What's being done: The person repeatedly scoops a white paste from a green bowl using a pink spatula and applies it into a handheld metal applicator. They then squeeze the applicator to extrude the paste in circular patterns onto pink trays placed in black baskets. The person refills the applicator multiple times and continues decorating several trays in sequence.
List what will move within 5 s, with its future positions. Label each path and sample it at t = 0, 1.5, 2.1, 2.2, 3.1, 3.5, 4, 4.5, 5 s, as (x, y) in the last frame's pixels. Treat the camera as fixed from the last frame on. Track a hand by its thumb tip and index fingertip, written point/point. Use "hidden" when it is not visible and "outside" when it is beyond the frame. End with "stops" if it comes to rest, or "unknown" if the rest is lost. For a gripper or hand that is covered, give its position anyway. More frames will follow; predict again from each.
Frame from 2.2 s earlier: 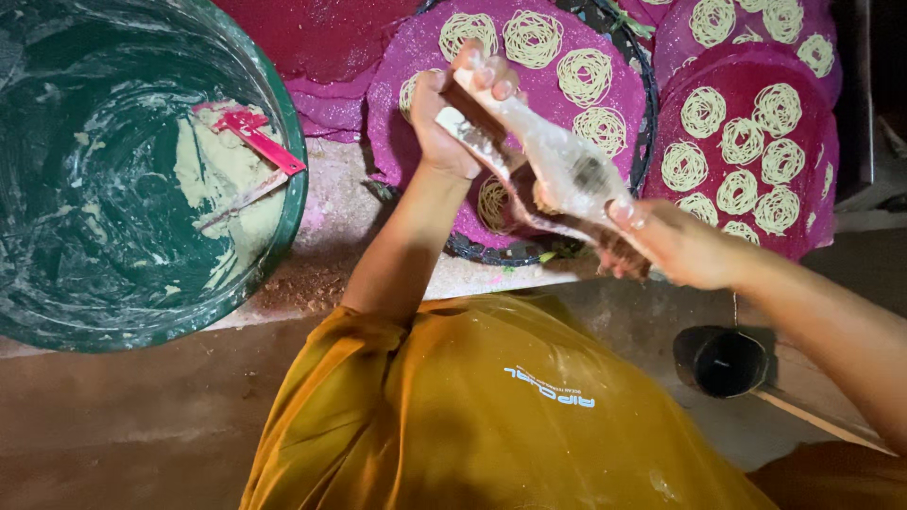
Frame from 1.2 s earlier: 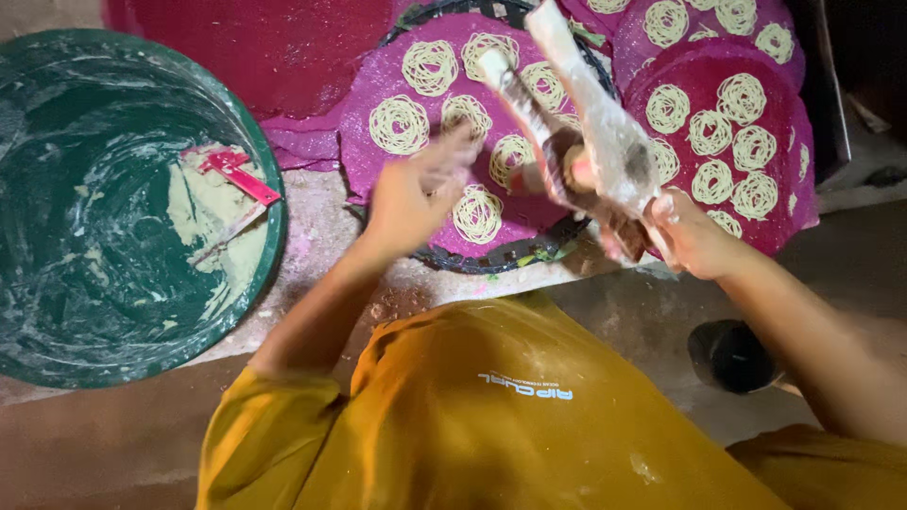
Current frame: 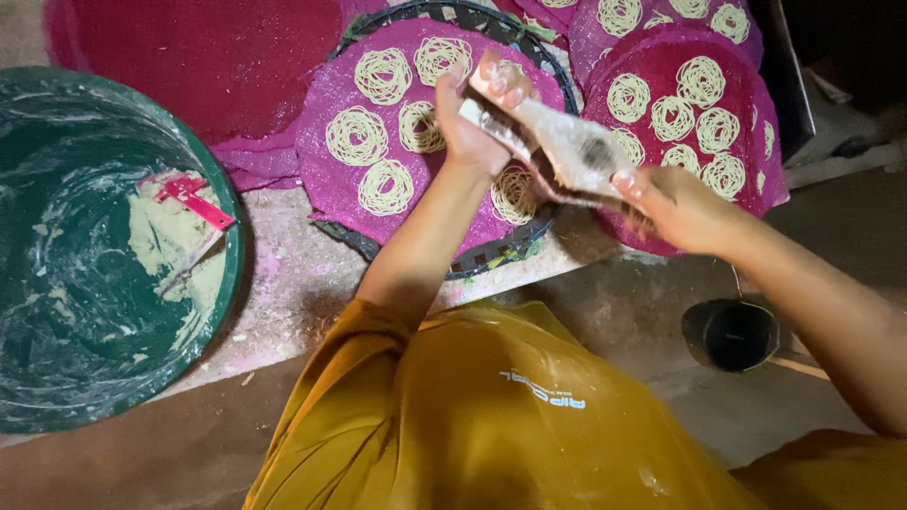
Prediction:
flour-covered hand dough press: (567, 153) (655, 162) (685, 186) (687, 186) (462, 178) (419, 150) (427, 138) (423, 100) (395, 127)
round dark red mesh mat: (206, 60) (206, 60) outside outside (436, 104) stops
left hand: (456, 54)/(484, 76) (264, 121)/(256, 80) (288, 5)/outside (369, 39)/(371, 31) (282, 68)/(356, 74) (254, 79)/(304, 105) (278, 70)/(316, 86) (352, 94)/(414, 112) (256, 71)/(289, 47)
right hand: (621, 177)/(624, 218) (634, 229)/(605, 192) (658, 249)/(623, 223) (657, 246)/(628, 210) (532, 178)/(521, 230) (471, 157)/(497, 189) (478, 140)/(504, 171) (481, 125)/(488, 142) (461, 116)/(477, 159)

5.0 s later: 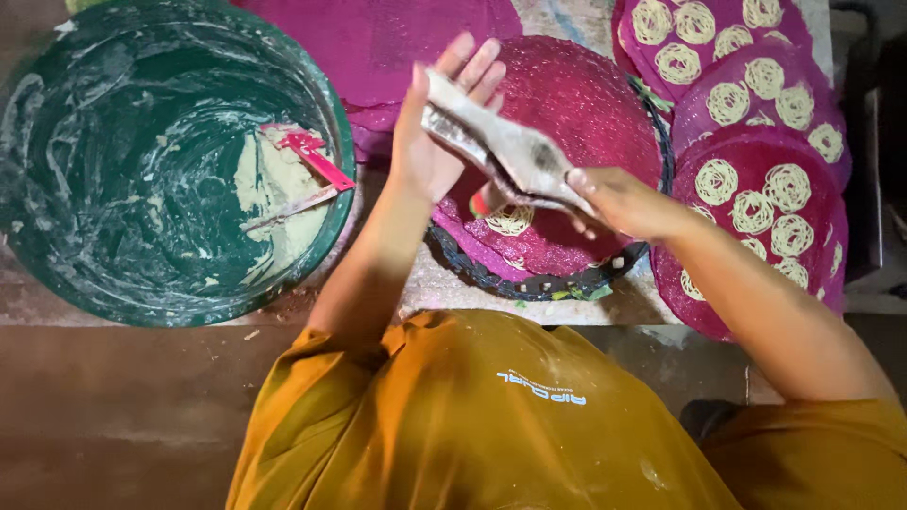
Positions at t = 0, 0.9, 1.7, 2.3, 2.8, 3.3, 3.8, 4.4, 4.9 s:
flour-covered hand dough press: (517, 159) (499, 121) (538, 59) (384, 374) (156, 264) (76, 212) (118, 223) (118, 215) (121, 190)
flat wooden dough spatula: (291, 210) (291, 210) (291, 210) (291, 210) (291, 210) (291, 210) (297, 213) (305, 216) (232, 140)
left hand: (423, 79)/(455, 66) (368, 48)/(407, 74) (454, 149)/(441, 97) (405, 435)/(438, 406) (63, 314)/(87, 265) (120, 222)/(92, 195) (155, 215)/(98, 191) (137, 208)/(86, 178) (159, 205)/(105, 144)
right hand: (578, 166)/(574, 207) (540, 129)/(559, 155) (580, 101)/(572, 128) (480, 380)/(475, 302) (344, 155)/(358, 151) (310, 182)/(297, 166) (319, 148)/(317, 144) (333, 213)/(311, 214) (254, 133)/(262, 130)

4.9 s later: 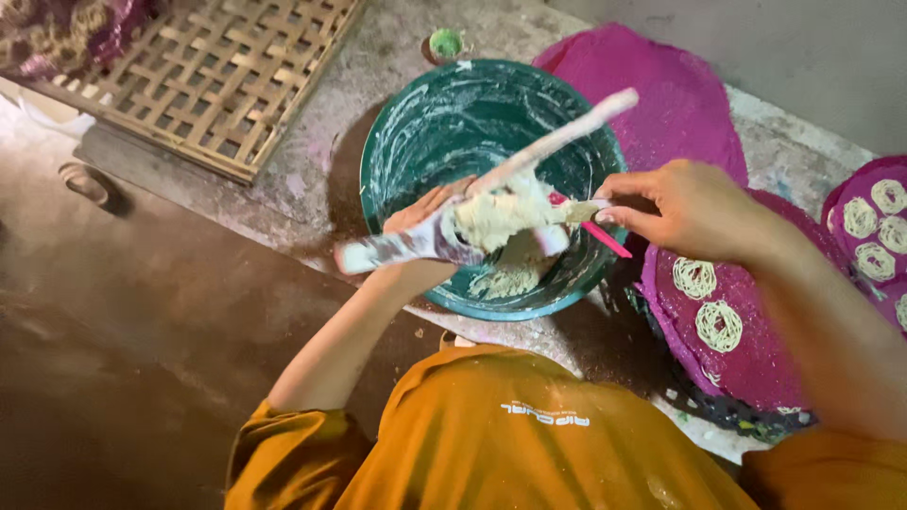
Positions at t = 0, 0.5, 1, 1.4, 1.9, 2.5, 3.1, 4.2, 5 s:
flour-covered hand dough press: (468, 215) (444, 205) (424, 169) (469, 210) (460, 188) (416, 140) (381, 118) (795, 389) (785, 376)
flat wooden dough spatula: (567, 213) (527, 215) (531, 199) (508, 230) (488, 205) (470, 207) (482, 239) (541, 270) (541, 270)
round dark red mesh mat: (751, 305) (751, 305) (751, 305) (751, 305) (751, 305) (751, 305) (751, 305) (751, 305) (694, 326)
round black plastic basket: (748, 315) (748, 315) (748, 315) (748, 315) (748, 315) (748, 315) (748, 315) (748, 315) (701, 336)
left hand: (486, 236)/(480, 181) (474, 232)/(473, 197) (449, 201)/(443, 181) (489, 236)/(484, 185) (481, 210)/(482, 161) (424, 155)/(390, 101) (405, 149)/(386, 126) (796, 443)/(848, 404) (608, 320)/(600, 291)
right hand: (602, 218)/(597, 216) (615, 232)/(592, 227) (640, 222)/(613, 211) (530, 233)/(515, 216) (531, 212)/(521, 196) (499, 234)/(484, 200) (534, 260)/(507, 235) (829, 442)/(838, 370) (736, 468)/(744, 407)

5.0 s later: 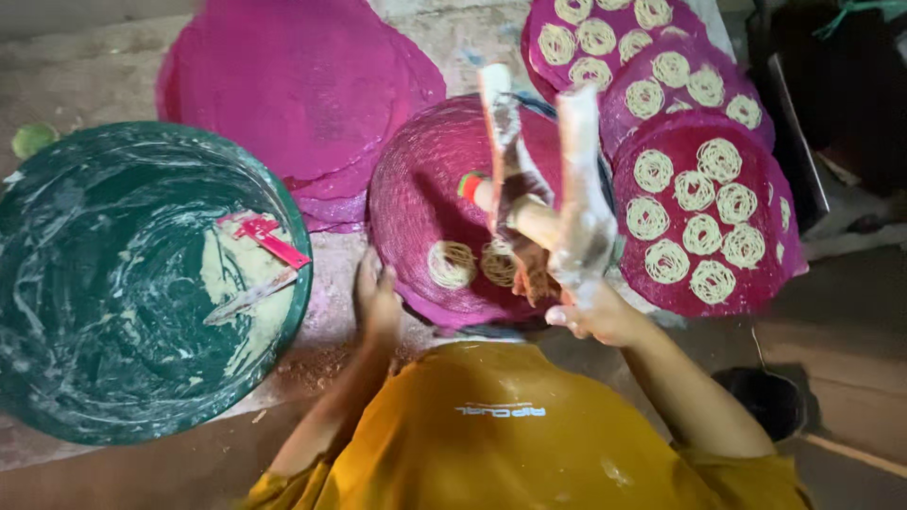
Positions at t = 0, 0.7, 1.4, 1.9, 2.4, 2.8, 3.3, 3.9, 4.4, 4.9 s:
flour-covered hand dough press: (546, 213) (499, 245) (470, 199) (460, 186) (466, 171) (491, 169) (425, 146) (431, 140) (437, 123) (495, 145)
left hand: (391, 264)/(374, 241) (381, 200)/(419, 142) (348, 154)/(369, 136) (332, 139)/(360, 127) (387, 181)/(401, 166) (392, 215)/(387, 186) (286, 99)/(316, 97) (304, 99)/(326, 98) (362, 118)/(412, 138) (376, 140)/(396, 109)
right hand: (546, 318)/(540, 256) (565, 270)/(524, 304) (536, 221)/(541, 270) (528, 210)/(536, 244) (524, 200)/(510, 215) (558, 203)/(529, 230) (485, 155)/(502, 203) (491, 145)/(513, 184) (489, 138)/(488, 158) (557, 164)/(550, 214)

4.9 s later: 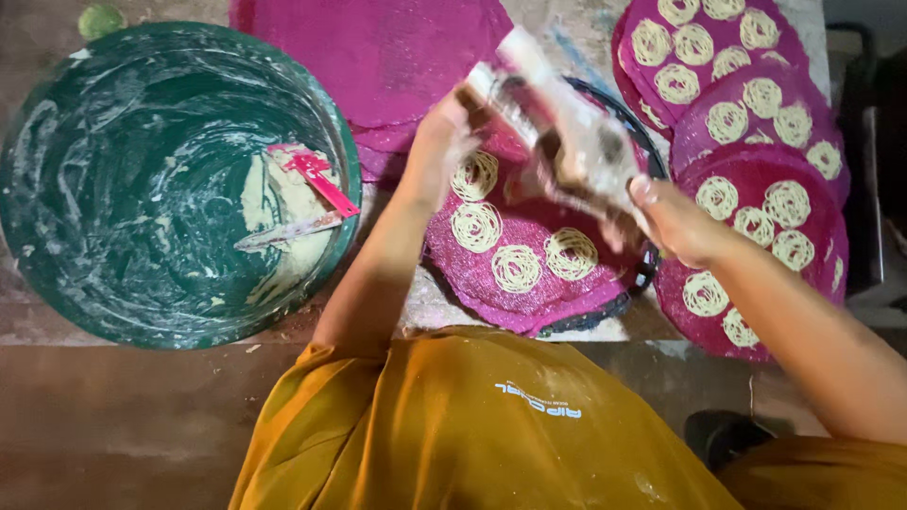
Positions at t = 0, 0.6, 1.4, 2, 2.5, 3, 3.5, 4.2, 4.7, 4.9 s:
flour-covered hand dough press: (570, 142) (583, 174) (587, 163) (620, 205) (642, 192) (659, 177) (673, 144) (539, 365) (268, 361) (222, 324)
left hand: (457, 110)/(480, 81) (475, 70)/(501, 104) (524, 107)/(556, 144) (536, 94)/(583, 106) (556, 93)/(584, 124) (563, 87)/(591, 115) (594, 126)/(609, 152) (588, 408)/(610, 380) (258, 346)/(289, 320) (208, 354)/(258, 319)
right hand: (632, 177)/(607, 226) (633, 201)/(634, 239) (642, 198)/(633, 228) (678, 235)/(648, 273) (696, 213)/(687, 250) (714, 198)/(706, 220) (720, 189)/(701, 207) (661, 339)/(690, 310) (445, 408)/(456, 372) (396, 253)/(385, 246)

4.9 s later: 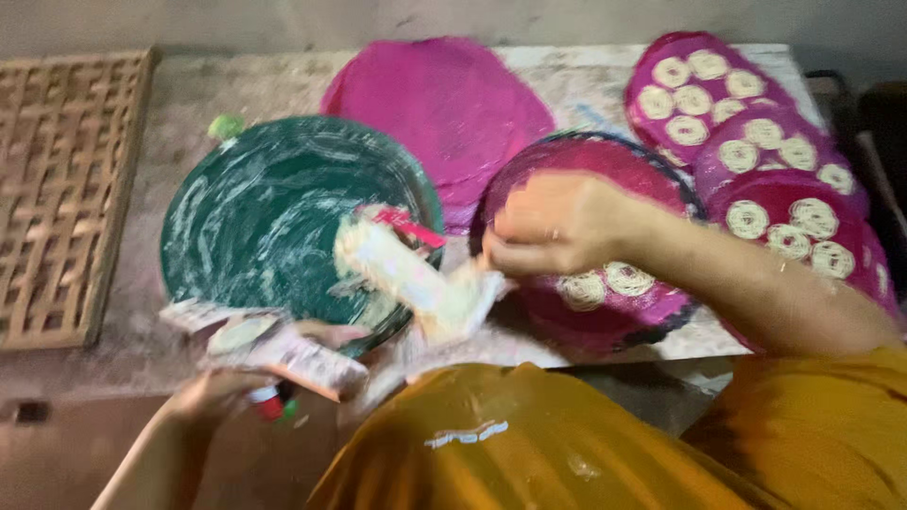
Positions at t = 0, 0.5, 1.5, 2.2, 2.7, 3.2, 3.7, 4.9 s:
flour-covered hand dough press: (361, 326) (227, 297) (269, 309) (267, 305) (256, 291) (282, 255) (251, 254) (219, 226)
flat wooden dough spatula: (351, 288) (368, 268) (407, 292) (383, 302) (364, 296) (341, 210) (256, 236) (225, 201)
left hand: (339, 362)/(374, 334) (272, 295)/(253, 284) (290, 293)/(245, 277) (225, 304)/(250, 267) (276, 286)/(230, 267) (310, 268)/(271, 221) (288, 264)/(253, 224) (246, 236)/(181, 202)
right hand: (503, 254)/(497, 247) (390, 261)/(380, 242) (459, 270)/(434, 277) (424, 282)/(395, 288) (405, 285)/(392, 281) (373, 205)/(383, 206) (362, 211)/(337, 209) (318, 218)/(288, 197)

